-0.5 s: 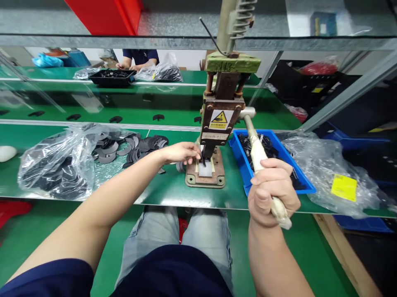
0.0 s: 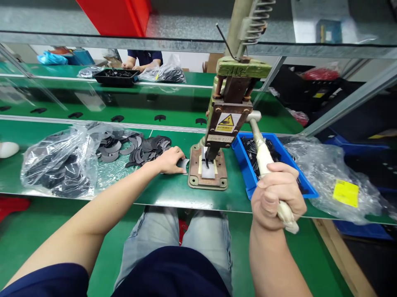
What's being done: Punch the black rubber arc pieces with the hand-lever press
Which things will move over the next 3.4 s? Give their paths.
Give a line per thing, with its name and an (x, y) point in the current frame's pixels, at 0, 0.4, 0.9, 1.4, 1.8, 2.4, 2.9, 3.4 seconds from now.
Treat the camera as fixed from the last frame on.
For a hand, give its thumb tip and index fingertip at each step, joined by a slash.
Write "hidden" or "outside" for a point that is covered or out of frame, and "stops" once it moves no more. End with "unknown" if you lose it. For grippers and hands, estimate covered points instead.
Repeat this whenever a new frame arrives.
cream press lever handle: (265, 165) (266, 163) (265, 162) (266, 161) (267, 164) (267, 163) (338, 90) (326, 99)
black rubber arc piece: (184, 164) (184, 164) (197, 159) (198, 157) (200, 157) (199, 158) (197, 161) (188, 178)
small black clip strip: (207, 163) (207, 163) (207, 163) (207, 163) (207, 163) (207, 163) (204, 161) (198, 179)
left hand: (185, 172)/(184, 160) (187, 165)/(182, 163) (202, 160)/(197, 161) (204, 157)/(197, 159) (206, 157)/(197, 159) (206, 159)/(199, 160) (205, 156)/(195, 161) (195, 174)/(186, 178)
right hand: (268, 190)/(264, 197) (267, 189)/(264, 197) (267, 191)/(265, 198) (268, 191)/(264, 198) (268, 191)/(266, 199) (272, 191)/(267, 200) (309, 123)/(371, 81) (199, 183)/(199, 182)

